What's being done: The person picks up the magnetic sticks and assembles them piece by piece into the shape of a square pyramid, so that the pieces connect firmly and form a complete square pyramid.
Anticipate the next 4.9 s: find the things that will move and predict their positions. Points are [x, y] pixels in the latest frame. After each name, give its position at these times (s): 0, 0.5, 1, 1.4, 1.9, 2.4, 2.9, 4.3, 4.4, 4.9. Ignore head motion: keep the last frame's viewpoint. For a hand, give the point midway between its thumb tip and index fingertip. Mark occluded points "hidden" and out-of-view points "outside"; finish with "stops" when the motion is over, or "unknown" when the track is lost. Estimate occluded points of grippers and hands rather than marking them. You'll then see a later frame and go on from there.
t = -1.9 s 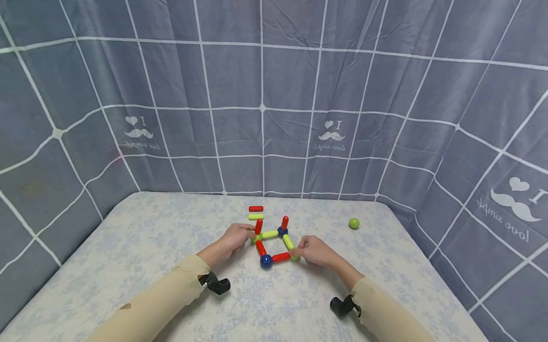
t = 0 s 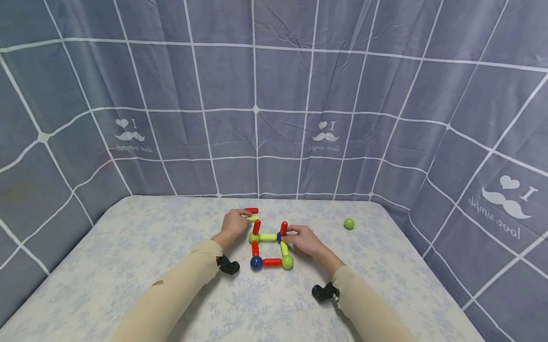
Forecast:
yellow-green magnetic stick: [252, 219] [252, 220] [251, 219] [250, 219] [249, 219] [246, 222] [244, 226] [257, 250] stops
left hand: [247, 221] [246, 222] [246, 223] [245, 223] [244, 222] [242, 226] [240, 230] [253, 251] [254, 250] [256, 261]

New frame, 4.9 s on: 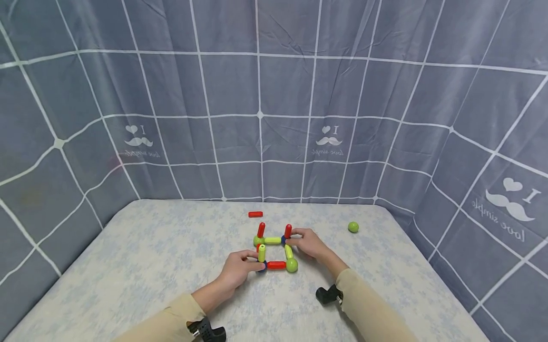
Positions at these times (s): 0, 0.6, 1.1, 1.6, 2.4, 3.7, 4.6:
yellow-green magnetic stick: [262, 253] [259, 251] [257, 246] [256, 240] [259, 235] stops
red magnetic stick: [261, 230] [262, 228] [267, 225] [275, 225] [286, 231] stops
red magnetic stick: [288, 231] [288, 231] [292, 235] [295, 241] [291, 254] stops
left hand: [261, 263] [257, 261] [253, 254] [251, 248] [254, 241] [255, 240] [252, 222]
right hand: [283, 238] [283, 240] [288, 245] [290, 252] [289, 267] [283, 238] [282, 240]

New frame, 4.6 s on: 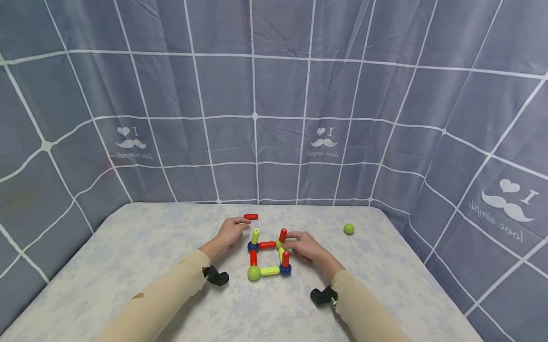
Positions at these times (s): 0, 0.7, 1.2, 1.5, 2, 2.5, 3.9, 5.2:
red magnetic stick: [251, 217] [252, 216] [252, 218] [252, 217] [251, 217] [247, 216] [246, 234] [261, 255]
left hand: [247, 225] [246, 216] [246, 219] [246, 222] [245, 222] [242, 220] [241, 237] [257, 259]

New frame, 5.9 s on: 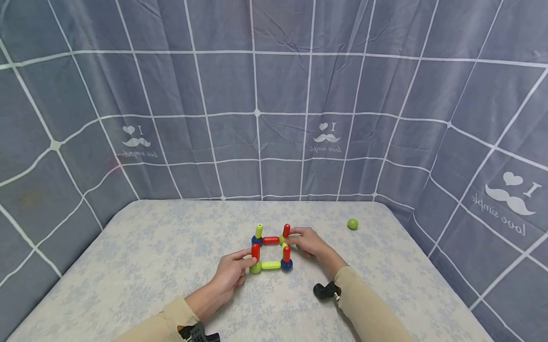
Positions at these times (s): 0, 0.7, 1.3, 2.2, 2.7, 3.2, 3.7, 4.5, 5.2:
red magnetic stick: [286, 230] [286, 230] [286, 230] [286, 230] [286, 230] [280, 232] [277, 235] stops
left hand: [253, 256] [254, 258] [258, 256] [259, 252] [256, 230] [260, 235] [261, 238] [262, 252] [262, 238]
right hand: [281, 239] [287, 253] [282, 257] [279, 250] [282, 231] [274, 234] [272, 237] [277, 254] [273, 237]

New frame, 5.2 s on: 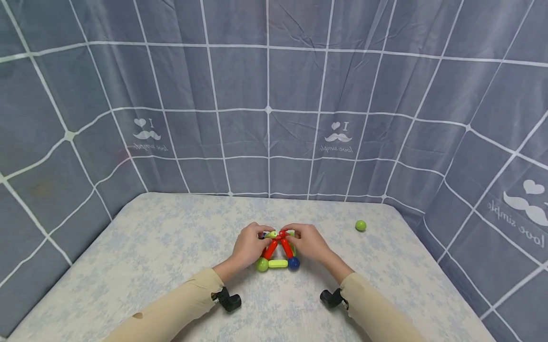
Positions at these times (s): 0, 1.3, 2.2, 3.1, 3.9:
left hand: [270, 236] [270, 248] [269, 236] [269, 236] [260, 251]
right hand: [280, 235] [283, 251] [281, 235] [282, 236] [307, 227]

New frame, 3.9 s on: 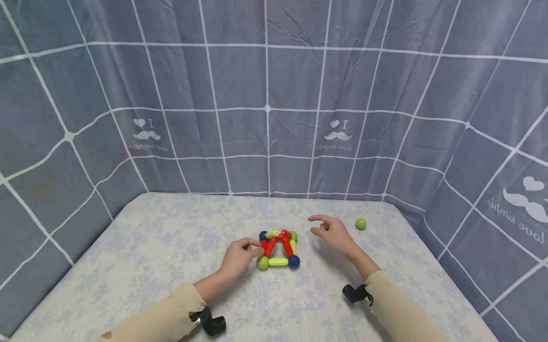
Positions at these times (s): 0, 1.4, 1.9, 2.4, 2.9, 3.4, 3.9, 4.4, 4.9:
green magnetic ball: [360, 223] [361, 224] [358, 224] [339, 221] [311, 219] [290, 225] [280, 231] stops
left hand: [260, 249] [263, 260] [263, 260] [263, 260] [263, 260] [263, 259] [263, 258] [268, 250] [268, 250]
right hand: [307, 225] [357, 222] [354, 223] [336, 218] [306, 218] [284, 224] [275, 231] stops

